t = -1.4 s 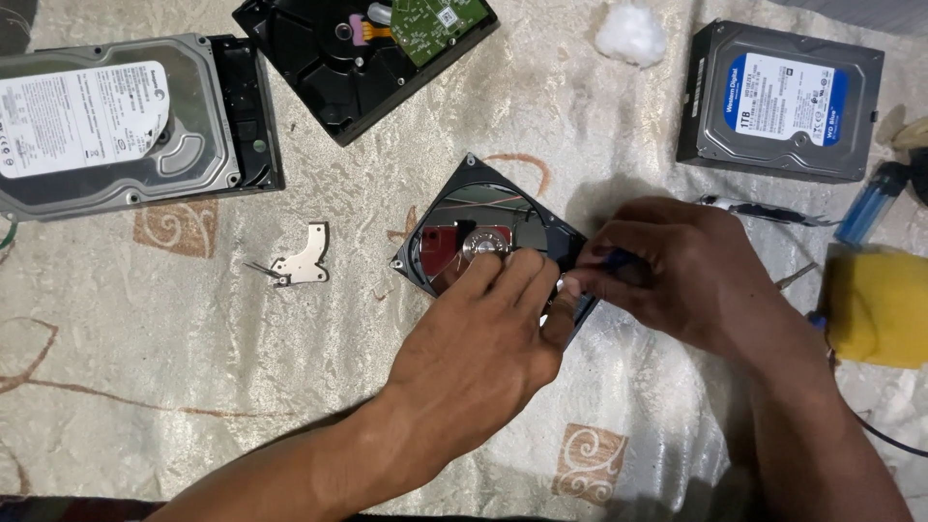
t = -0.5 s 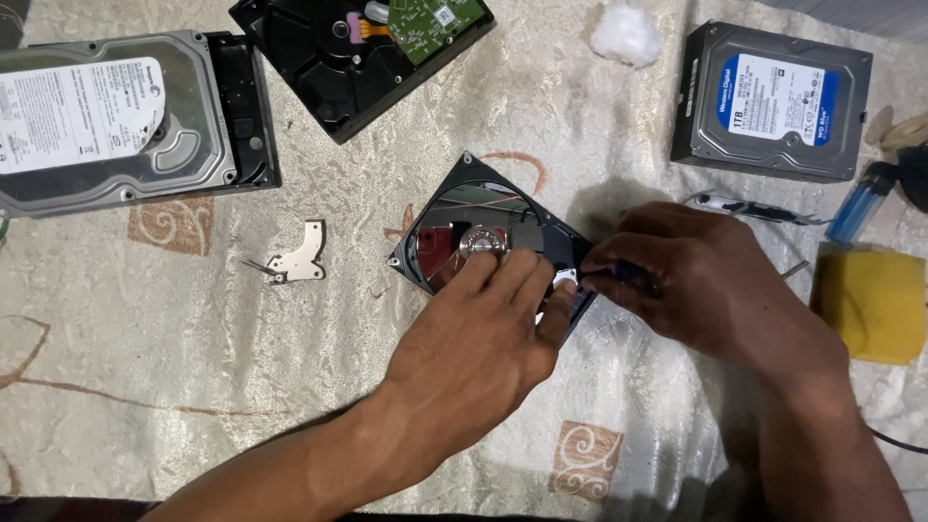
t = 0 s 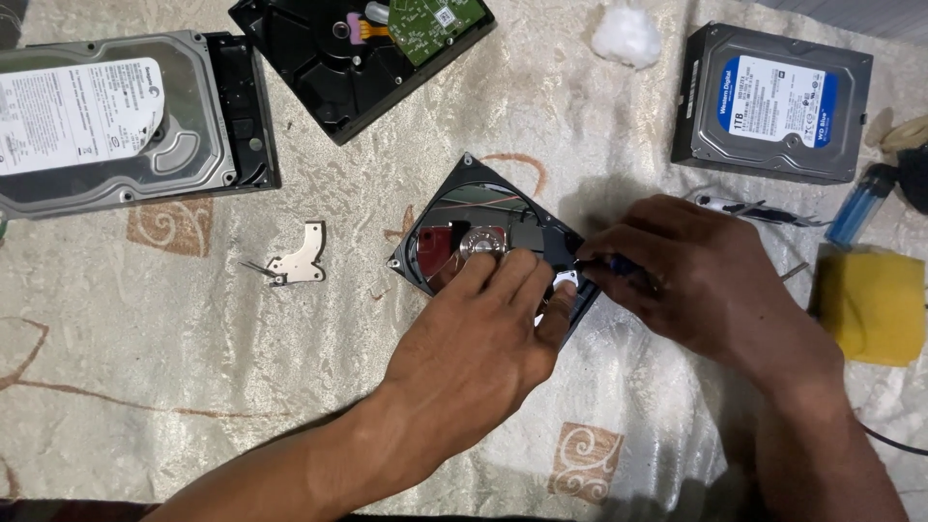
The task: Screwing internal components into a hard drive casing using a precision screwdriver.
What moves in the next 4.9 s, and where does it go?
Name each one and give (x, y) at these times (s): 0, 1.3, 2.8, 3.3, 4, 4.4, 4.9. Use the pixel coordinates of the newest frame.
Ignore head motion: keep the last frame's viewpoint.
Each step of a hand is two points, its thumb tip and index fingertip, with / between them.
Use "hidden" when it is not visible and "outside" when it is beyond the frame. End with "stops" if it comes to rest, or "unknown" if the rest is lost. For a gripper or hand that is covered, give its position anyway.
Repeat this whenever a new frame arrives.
dark blue-handled screwdriver: (615, 265) (620, 276) (629, 267) (619, 264) (622, 261) (765, 310) (675, 289)
right hand: (589, 278)/(582, 246) (598, 271)/(587, 267) (585, 276)/(585, 255) (581, 276)/(582, 254) (583, 280)/(583, 256) (743, 322)/(724, 282) (670, 294)/(682, 282)

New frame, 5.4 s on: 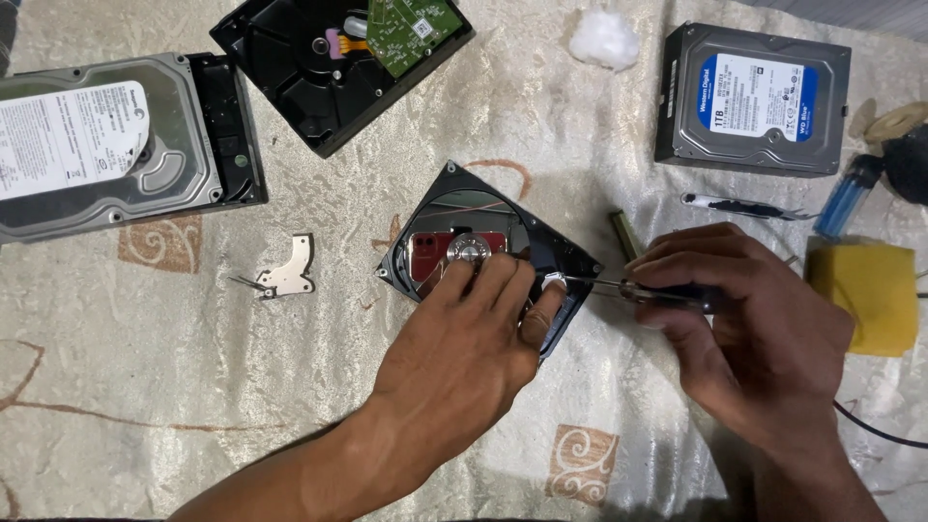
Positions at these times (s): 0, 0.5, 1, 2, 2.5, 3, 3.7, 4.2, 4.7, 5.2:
dark blue-handled screwdriver: (645, 293) (633, 292) (616, 282) (603, 284) (610, 284) (621, 277) (619, 287) (635, 292) (615, 295) (621, 279)
left hand: (513, 338)/(550, 281) (509, 335)/(544, 280) (505, 341)/(547, 279) (508, 340)/(549, 280) (511, 349)/(547, 283) (512, 347)/(547, 281) (537, 353)/(539, 299) (539, 357)/(532, 306) (540, 361)/(543, 289) (533, 367)/(509, 349)
right hand: (637, 304)/(645, 281) (582, 321)/(666, 264) (621, 299)/(622, 276) (601, 298)/(638, 267) (616, 299)/(633, 254) (634, 292)/(613, 208) (576, 359)/(624, 222) (584, 306)/(714, 281) (597, 318)/(634, 286) (588, 288)/(661, 274)

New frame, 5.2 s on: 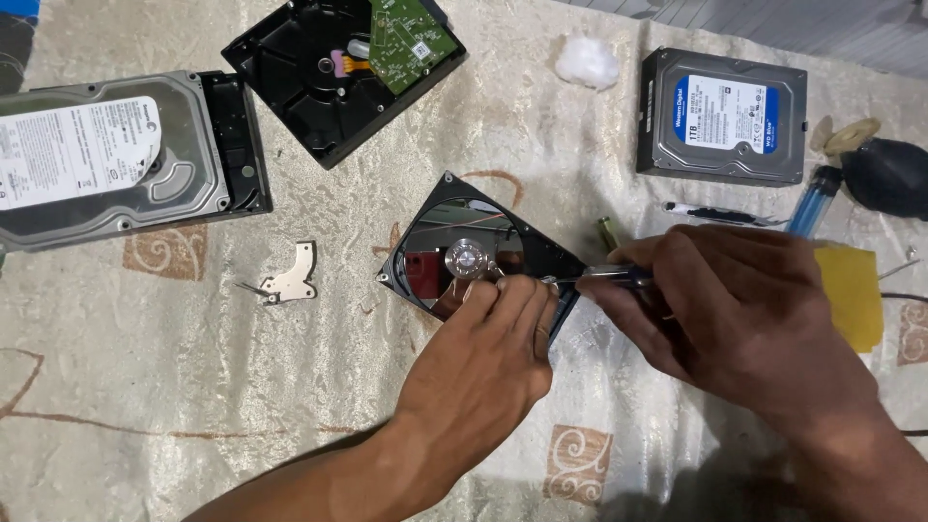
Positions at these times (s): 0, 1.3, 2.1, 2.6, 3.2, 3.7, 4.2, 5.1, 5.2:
dark blue-handled screwdriver: (609, 274) (832, 286) (863, 291) (802, 299) (784, 304) (785, 308) (777, 308) stops
left hand: (528, 365)/(505, 350) (526, 290)/(558, 249) (718, 222)/(663, 262) (577, 294)/(587, 289) (550, 307)/(545, 296) (562, 305)/(561, 298) (550, 304)/(539, 302) (538, 311)/(536, 317) (537, 313)/(536, 317)
right hand: (579, 283)/(646, 268) (892, 310)/(838, 317) (914, 288)/(894, 280) (867, 308)/(828, 294) (817, 298)/(808, 293) (817, 301)/(813, 295) (809, 304)/(800, 298) (814, 311)/(804, 308) (812, 312)/(802, 305)

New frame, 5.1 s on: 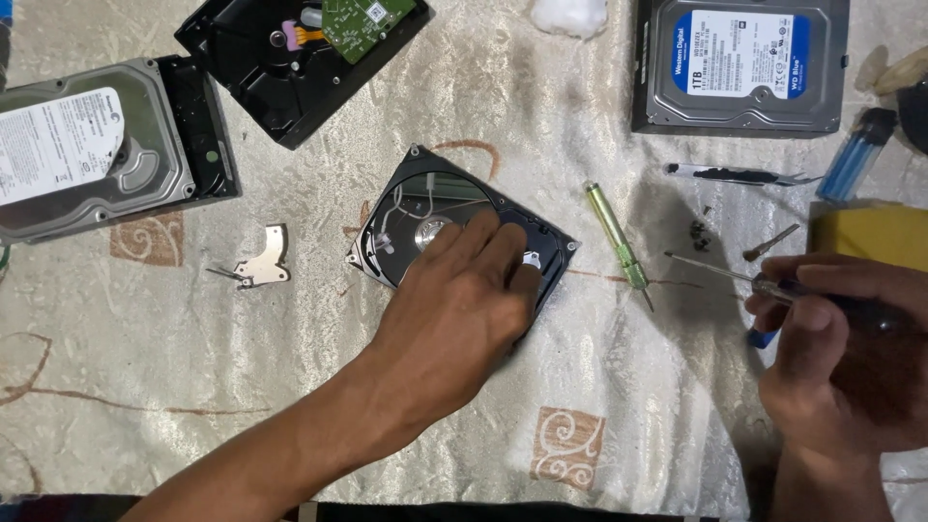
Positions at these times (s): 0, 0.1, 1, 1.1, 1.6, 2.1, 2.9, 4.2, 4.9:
dark blue-handled screwdriver: (776, 290) (774, 290) (646, 322) (634, 319) (610, 308) (600, 307) (584, 288) (512, 296) (521, 292)
left hand: (504, 291)/(499, 298) (501, 293)/(497, 298) (492, 336)/(502, 279) (488, 331)/(501, 277) (491, 334)/(502, 281) (487, 325)/(490, 279) (486, 330)/(494, 280) (558, 335)/(539, 301) (543, 328)/(555, 290)
right hand: (818, 286)/(812, 282) (814, 289)/(808, 280) (662, 359)/(679, 329) (644, 351)/(664, 314) (604, 322)/(634, 314) (597, 334)/(621, 308) (593, 301)/(582, 266) (540, 335)/(526, 288) (551, 331)/(535, 294)

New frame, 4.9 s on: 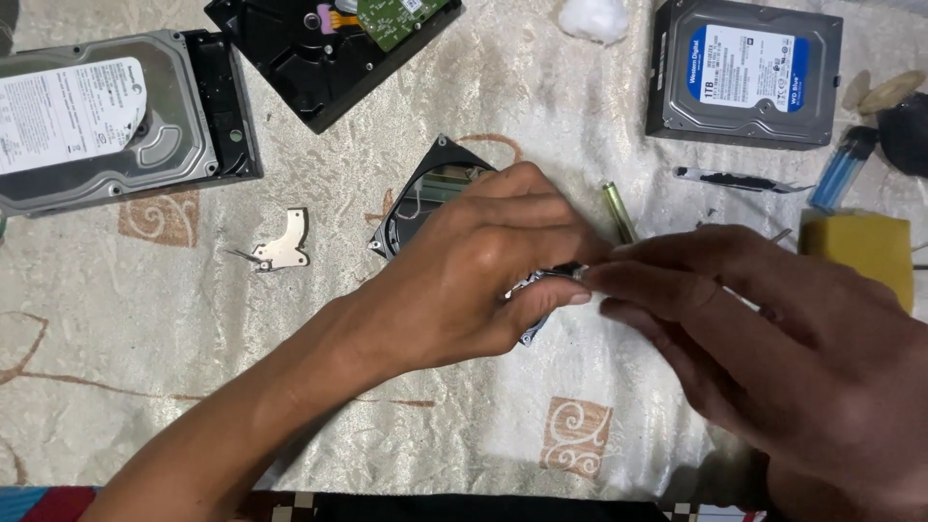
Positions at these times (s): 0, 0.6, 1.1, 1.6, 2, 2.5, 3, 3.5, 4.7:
dark blue-handled screwdriver: (577, 271) (595, 283) (597, 290) (601, 285) (604, 266) (619, 280) (617, 269) (607, 259) (582, 287)
left hand: (598, 305)/(597, 274) (589, 305)/(587, 254) (563, 308)/(573, 259) (505, 294)/(502, 277) (498, 288)/(513, 272) (490, 286)/(521, 265) (517, 295)/(520, 272) (531, 297)/(496, 288) (502, 284)/(483, 317)
right hand: (606, 308)/(592, 272) (563, 326)/(635, 259) (586, 330)/(594, 283) (577, 309)/(571, 285) (583, 281)/(595, 257) (600, 288)/(628, 252) (598, 278)/(624, 244) (603, 263)/(592, 245) (595, 294)/(563, 270)

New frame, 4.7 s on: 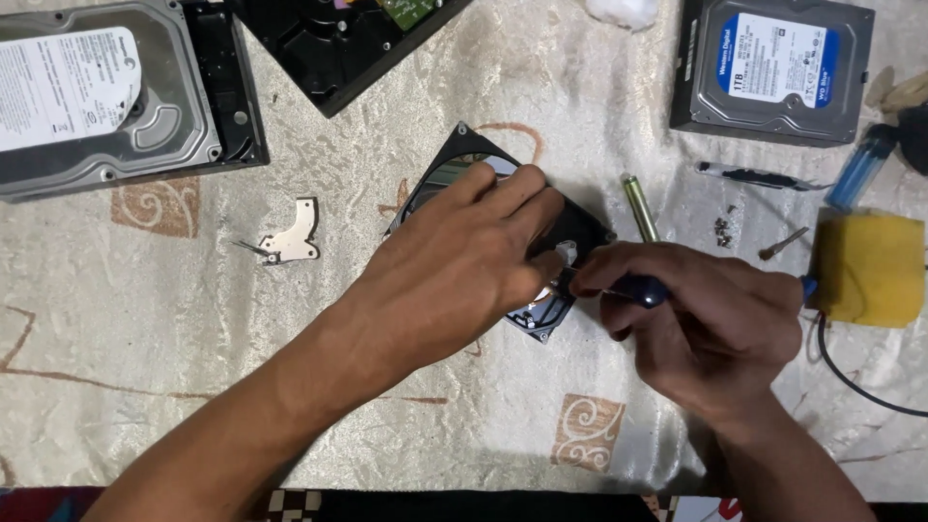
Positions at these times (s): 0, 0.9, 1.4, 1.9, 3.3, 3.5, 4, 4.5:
dark blue-handled screwdriver: (624, 287) (671, 289) (649, 291) (649, 292) (673, 311) (645, 305) (639, 302) (796, 302)
left hand: (526, 279)/(501, 312) (551, 273)/(546, 247) (509, 285)/(541, 259) (514, 276)/(541, 261) (521, 276)/(535, 259) (513, 277)/(539, 258) (522, 287)/(538, 261) (511, 273)/(535, 254)
right hand: (643, 297)/(597, 267) (681, 279)/(742, 258) (644, 285)/(668, 295) (643, 287)/(662, 295) (688, 335)/(700, 305) (648, 314)/(651, 295) (650, 312)/(632, 296) (755, 290)/(842, 231)

